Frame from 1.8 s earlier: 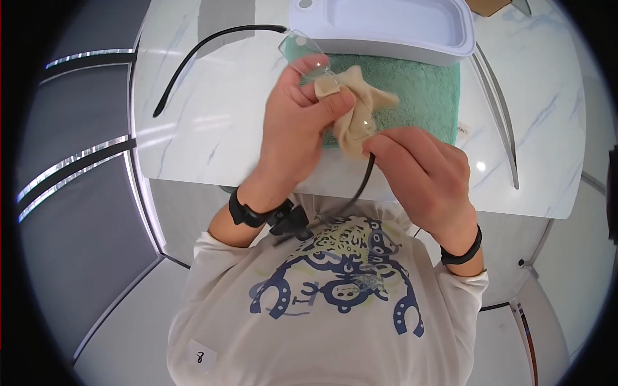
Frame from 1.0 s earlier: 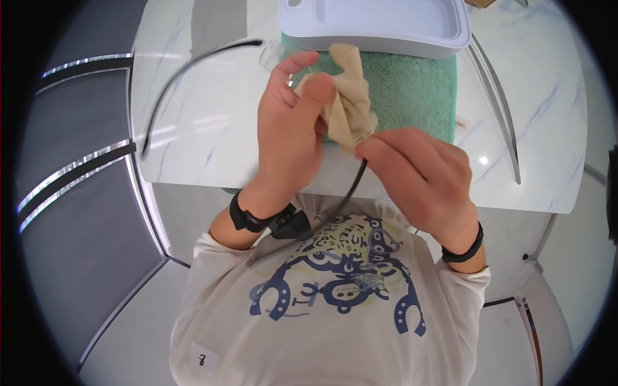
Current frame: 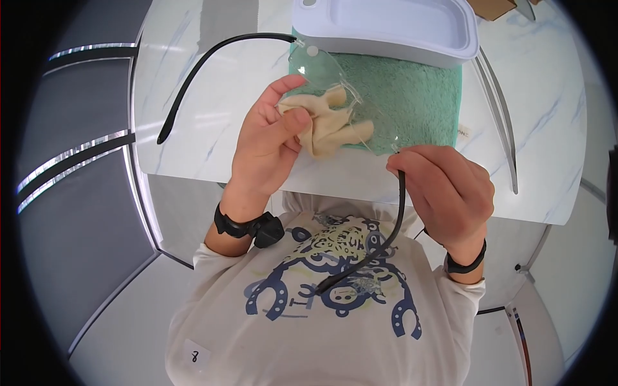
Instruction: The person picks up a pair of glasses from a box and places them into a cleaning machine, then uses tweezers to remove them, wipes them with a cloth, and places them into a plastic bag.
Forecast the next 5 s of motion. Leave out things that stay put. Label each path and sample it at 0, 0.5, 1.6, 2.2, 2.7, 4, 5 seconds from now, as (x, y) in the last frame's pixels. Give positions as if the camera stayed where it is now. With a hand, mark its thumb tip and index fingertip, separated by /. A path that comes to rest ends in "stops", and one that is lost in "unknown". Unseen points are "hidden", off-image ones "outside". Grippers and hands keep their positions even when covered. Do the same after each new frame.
rimless glasses with black temples: (351, 96) (360, 95) (353, 92) (331, 88) (378, 109) (325, 192) (313, 172)
beige wiping cloth: (326, 123) (340, 118) (355, 157) (348, 155) (348, 149) (366, 184) (360, 185)
left hand: (304, 111)/(302, 79) (319, 113)/(322, 75) (355, 202)/(324, 152) (359, 186)/(298, 142) (351, 177)/(299, 93) (347, 197)/(338, 145) (356, 198)/(309, 138)
right hand: (406, 172)/(401, 160) (401, 180)/(392, 160) (387, 176)/(379, 160) (373, 177)/(378, 155) (372, 180)/(389, 157) (385, 200)/(396, 182) (379, 217)/(389, 196)

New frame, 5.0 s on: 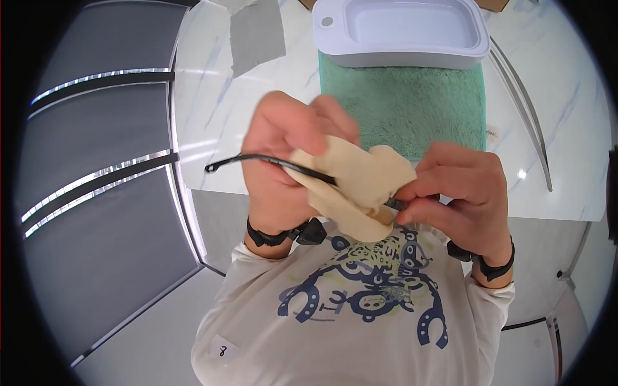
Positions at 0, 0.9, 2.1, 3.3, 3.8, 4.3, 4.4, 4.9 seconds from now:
rimless glasses with black temples: (323, 178) (383, 189) (380, 176) (425, 186) (375, 183) (363, 177) (360, 174) (364, 170)
beige wiping cloth: (355, 183) (346, 160) (297, 126) (435, 159) (350, 141) (334, 131) (320, 119) (202, 108)
left hand: (352, 197)/(302, 141) (353, 195)/(307, 129) (269, 159)/(241, 107) (441, 173)/(429, 117) (351, 136)/(331, 86) (336, 147)/(311, 79) (323, 127)/(300, 71) (153, 140)/(160, 109)
right hand: (394, 221)/(403, 198) (401, 208)/(405, 194) (408, 203)/(412, 190) (445, 195)/(451, 185) (385, 195)/(391, 184) (374, 194)/(378, 177) (376, 191)/(379, 177) (390, 200)/(395, 186)

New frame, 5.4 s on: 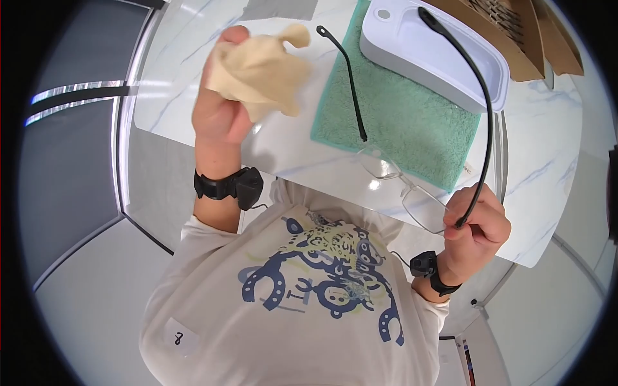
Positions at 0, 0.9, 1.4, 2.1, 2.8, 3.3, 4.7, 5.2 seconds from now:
rimless glasses with black temples: (404, 179) (434, 196) (427, 166) (431, 168) (436, 196) (433, 209) (504, 173) (503, 179)
beige wiping cloth: (261, 72) (377, 157) (364, 123) (361, 136) (367, 163) (360, 179) (497, 226) (483, 216)
left hand: (216, 76)/(243, 35) (375, 171)/(372, 130) (368, 125)/(346, 93) (367, 150)/(347, 104) (378, 174)/(356, 126) (367, 185)/(347, 145) (494, 229)/(503, 179) (473, 223)/(496, 189)
right hand: (425, 226)/(441, 214) (503, 233)/(477, 212) (477, 188)/(472, 181) (499, 172)/(479, 180) (500, 196)/(476, 201) (501, 203)/(475, 211) (443, 219)/(466, 217) (470, 221)/(491, 220)

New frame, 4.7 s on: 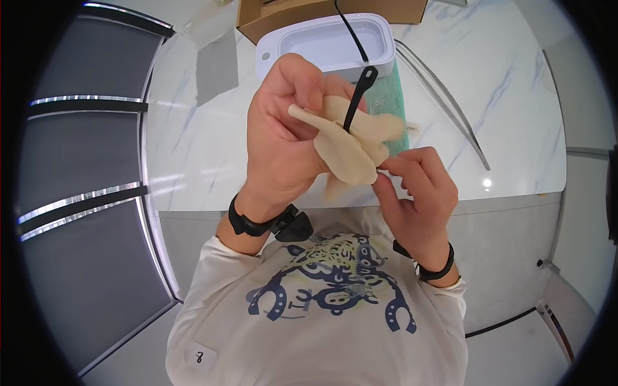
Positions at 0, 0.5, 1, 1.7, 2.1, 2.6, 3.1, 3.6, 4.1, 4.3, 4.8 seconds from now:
rimless glasses with black temples: (357, 96) (376, 102) (400, 107) (411, 108) (407, 105) (397, 111) (393, 112) (410, 114) (383, 99) (371, 100) (368, 123)
beige wiping cloth: (350, 143) (372, 151) (375, 152) (381, 151) (385, 154) (380, 153) (389, 155) (399, 152) (378, 138) (361, 118) (318, 100)
left hand: (351, 148)/(301, 102) (377, 163)/(353, 116) (380, 170)/(351, 135) (393, 167)/(353, 130) (402, 175)/(378, 140) (400, 170)/(367, 131) (402, 176)/(371, 138) (413, 166)/(384, 131) (386, 143)/(347, 114) (365, 121)/(317, 89) (301, 90)/(262, 74)
right hand: (364, 179)/(377, 164) (382, 164)/(398, 148) (381, 171)/(396, 152) (398, 173)/(413, 148) (418, 179)/(418, 150) (407, 178)/(412, 158) (405, 176)/(412, 157) (415, 173)/(425, 158) (398, 172)/(410, 157) (387, 167)/(398, 153) (374, 176)/(380, 161)

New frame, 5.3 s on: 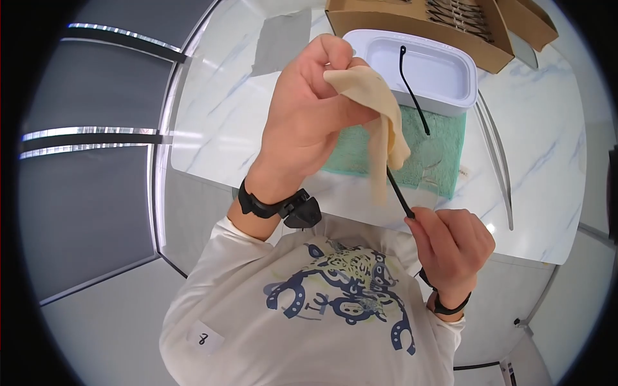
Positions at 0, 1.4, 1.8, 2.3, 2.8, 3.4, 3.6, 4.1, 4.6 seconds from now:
rimless glasses with black temples: (420, 174) (396, 145) (402, 149) (389, 174) (401, 180) (392, 164) (392, 156) (381, 153) (369, 144)
beige wiping cloth: (379, 116) (264, 105) stops
left hand: (374, 109)/(345, 73) (287, 134)/(285, 112) (356, 171)/(347, 163) (330, 150)/(329, 145) (334, 143)/(329, 139) (337, 129)/(338, 117) (337, 132)/(350, 120) (328, 131)/(343, 123) (318, 131)/(321, 117)
right hand: (412, 224)/(422, 214) (384, 191)/(390, 176) (383, 188)/(382, 176) (416, 179)/(446, 174) (472, 184)/(479, 175) (453, 179)/(457, 173) (451, 178)/(456, 170) (441, 169)/(447, 157) (426, 170)/(419, 151)

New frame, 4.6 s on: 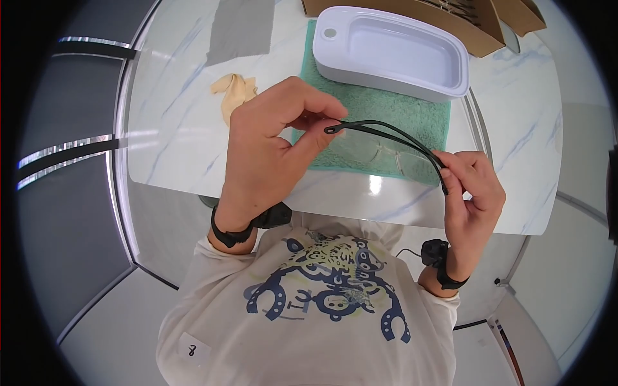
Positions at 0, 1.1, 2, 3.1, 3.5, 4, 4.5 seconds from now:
rimless glasses with black temples: (388, 145) (371, 137) (366, 121) (449, 161) (438, 137) (454, 137) (452, 130)
left hand: (324, 130)/(332, 114) (327, 115)/(335, 106) (294, 104)/(302, 90) (381, 141)/(382, 131) (260, 17)/(268, 7) outside outside
right hand: (444, 169)/(440, 151) (412, 161)/(411, 152) (422, 148)/(430, 137) (495, 182)/(488, 178) (491, 151)/(484, 151) (503, 158)/(500, 155) (502, 151)/(500, 149)

